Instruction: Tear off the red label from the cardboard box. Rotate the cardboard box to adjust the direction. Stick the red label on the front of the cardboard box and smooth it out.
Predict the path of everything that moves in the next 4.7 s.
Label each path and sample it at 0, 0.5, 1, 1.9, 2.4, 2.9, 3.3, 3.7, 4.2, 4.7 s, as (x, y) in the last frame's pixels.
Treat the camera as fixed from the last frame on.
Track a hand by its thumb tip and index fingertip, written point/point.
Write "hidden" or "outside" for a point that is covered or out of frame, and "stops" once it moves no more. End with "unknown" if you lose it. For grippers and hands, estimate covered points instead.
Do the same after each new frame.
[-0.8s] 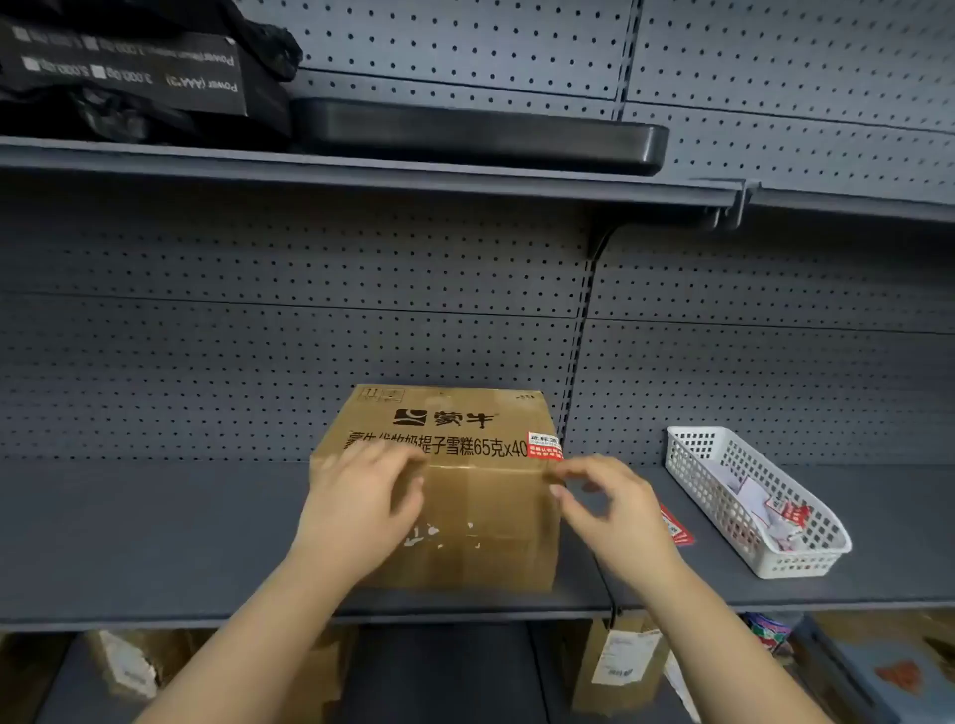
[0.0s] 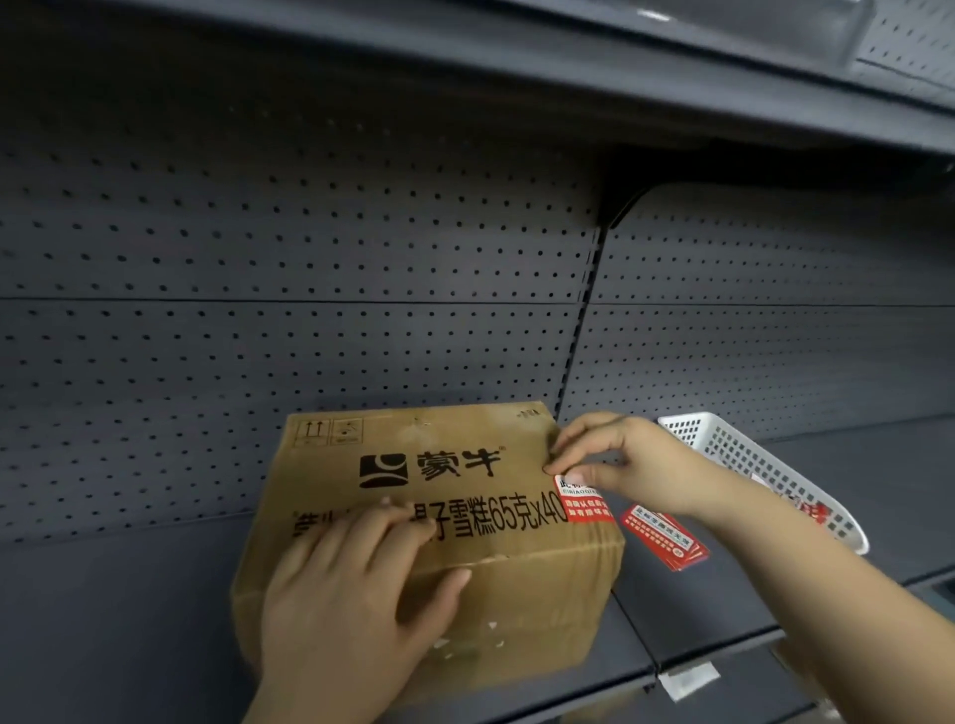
red and white label: (582, 500) (587, 498) (616, 487) (692, 590) outside outside outside (461, 706) (466, 689) (459, 670)
brown printed cardboard box: (433, 537) (428, 536) (433, 546) (452, 575) (461, 597) stops
left hand: (455, 579)/(424, 547) (453, 567)/(424, 538) (455, 570)/(425, 539) (339, 601)/(270, 525) outside/(292, 595) outside/(463, 704) (432, 700)/(429, 701) (423, 694)/(411, 683) (427, 679)/(409, 695) (425, 661)/(405, 689)
right hand: (563, 484)/(546, 474) (576, 461)/(570, 468) (611, 471)/(588, 433) (668, 575)/(672, 536) (587, 686)/(576, 642) outside/(432, 659) (464, 721)/(477, 623) (466, 711)/(473, 692) (489, 664)/(486, 685) (484, 646)/(481, 660)

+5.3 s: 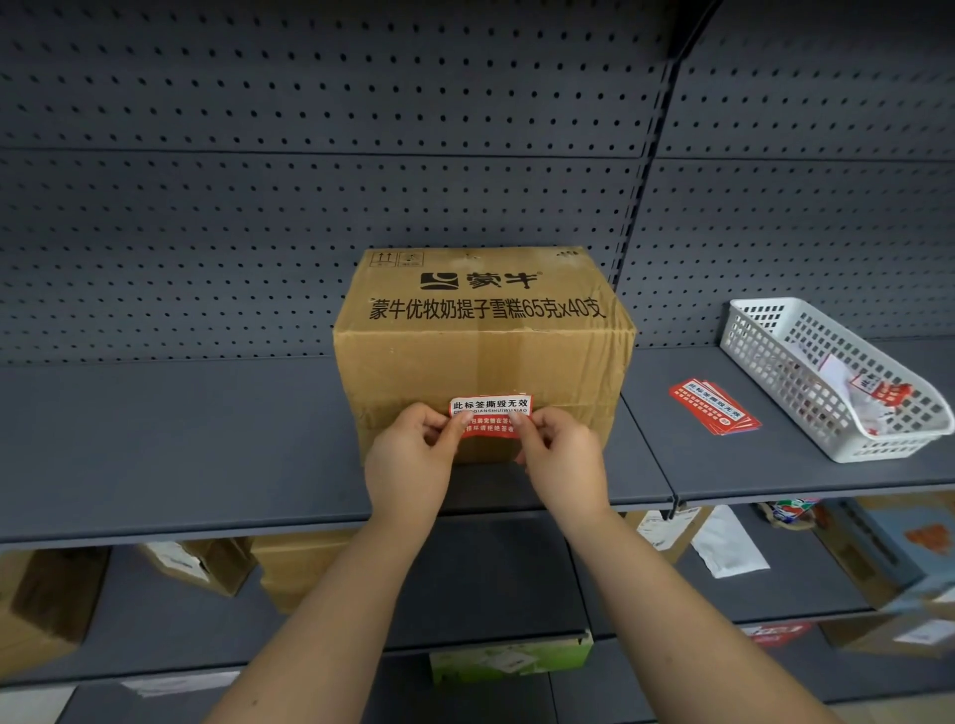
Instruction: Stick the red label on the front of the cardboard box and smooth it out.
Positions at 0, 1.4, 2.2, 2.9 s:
red and white label: (489, 417) (490, 395) stops
left hand: (467, 410)/(450, 429) (428, 402)/(442, 405) (425, 477)/(450, 422) (465, 441)/(480, 379)
right hand: (516, 412)/(517, 431) (569, 403)/(554, 392) (562, 454)/(529, 410) (530, 430)/(503, 378)

